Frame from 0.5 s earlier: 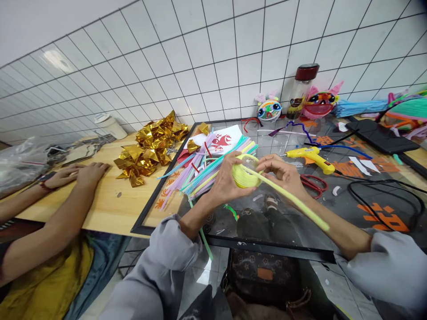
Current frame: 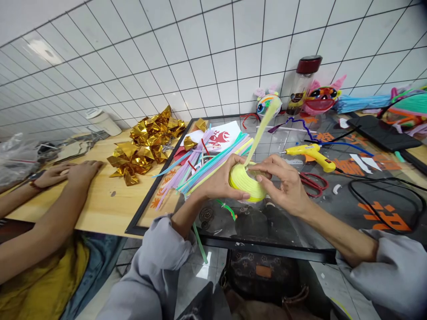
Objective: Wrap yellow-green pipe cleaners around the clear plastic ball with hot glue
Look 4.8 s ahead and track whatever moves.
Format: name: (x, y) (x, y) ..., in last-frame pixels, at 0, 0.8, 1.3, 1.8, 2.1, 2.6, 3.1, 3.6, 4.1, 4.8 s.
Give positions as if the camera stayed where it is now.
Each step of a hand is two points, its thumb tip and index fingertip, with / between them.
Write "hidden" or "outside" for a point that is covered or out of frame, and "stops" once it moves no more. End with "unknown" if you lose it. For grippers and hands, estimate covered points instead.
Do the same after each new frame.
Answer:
yellow-green pipe cleaner: (261, 132) (239, 125) (258, 140) (249, 129) (251, 128) (257, 126) stops
yellow hot glue gun: (311, 155) (311, 155) (307, 152) (296, 143) (292, 147) stops
right hand: (258, 177)/(248, 173) (294, 142)/(289, 140) (303, 157)/(314, 160) (290, 155)/(303, 156) (286, 158)/(299, 161) (283, 159)/(297, 163) (283, 159)/(299, 165) (282, 159)/(298, 165) (284, 160)/(299, 166) (286, 158)/(302, 166)

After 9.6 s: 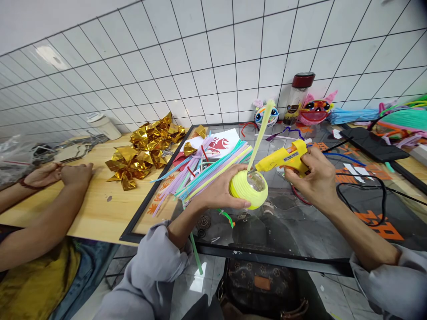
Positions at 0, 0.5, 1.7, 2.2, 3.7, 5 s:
yellow-green pipe cleaner: (260, 135) (258, 135) (244, 153) (301, 159) (299, 181) (297, 187)
yellow hot glue gun: (286, 157) (287, 155) hidden (305, 162) stops
right hand: (286, 166)/(300, 174) (285, 167)/(296, 172) (243, 164)/(240, 161) (262, 170)/(265, 171) (259, 184)/(255, 187) (258, 186)/(254, 190)

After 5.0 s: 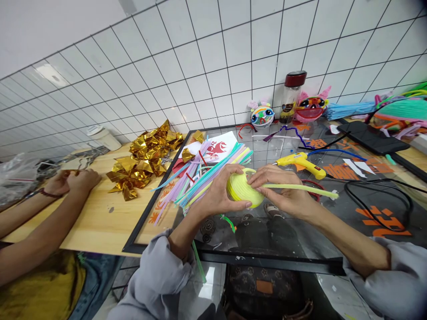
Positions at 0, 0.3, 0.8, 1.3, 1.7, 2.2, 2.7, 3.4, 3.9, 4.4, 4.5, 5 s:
yellow-green pipe cleaner: (295, 187) (295, 186) (296, 187) (296, 186) (296, 186) (296, 185) (296, 185) (296, 184) (297, 184) (297, 185) (297, 185) (281, 215)
left hand: (251, 206)/(243, 176) (250, 206)/(244, 172) (250, 205)/(245, 176) (250, 205)/(239, 177) (251, 205)/(244, 178) (251, 205)/(246, 179) (252, 208)/(247, 178) (253, 206)/(248, 177) (253, 207)/(250, 181) (258, 217)/(251, 181) (258, 214)/(252, 182) (255, 207)/(250, 180)

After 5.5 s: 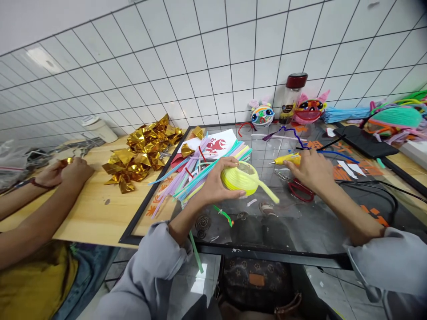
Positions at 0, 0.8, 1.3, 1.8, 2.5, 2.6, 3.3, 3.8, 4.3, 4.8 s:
clear plastic ball wrapped in yellow-green: (240, 179) (241, 184) (243, 187) stops
yellow-green pipe cleaner: (266, 188) (239, 168) (232, 180) (225, 193) (221, 194) stops
yellow hot glue gun: (291, 160) (288, 146) (276, 156) stops
left hand: (246, 195)/(237, 169) (238, 198)/(235, 170) (237, 201)/(238, 173) stops
right hand: (285, 161)/(297, 158) (285, 155)/(293, 152) (273, 166)/(278, 162) (276, 165)/(284, 162) (274, 165)/(280, 161) (274, 165)/(280, 162) (275, 167)/(282, 165) stops

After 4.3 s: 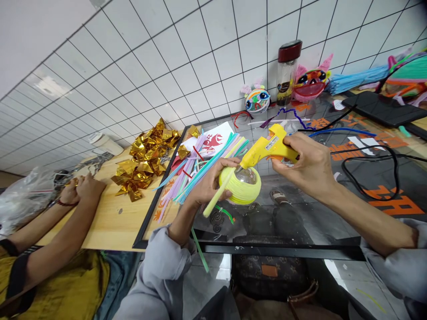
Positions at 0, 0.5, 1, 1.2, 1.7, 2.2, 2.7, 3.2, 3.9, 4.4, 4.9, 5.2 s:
right hand: (271, 155)/(278, 154) (273, 156)/(281, 155) (272, 155)/(280, 154) (272, 156)/(281, 156) (274, 156)/(285, 158) (273, 154)/(282, 157) (274, 156)/(284, 158) (278, 156)/(293, 159) (275, 156)/(287, 160) (274, 155)/(282, 157) (274, 156)/(283, 159) (278, 156)/(293, 159)

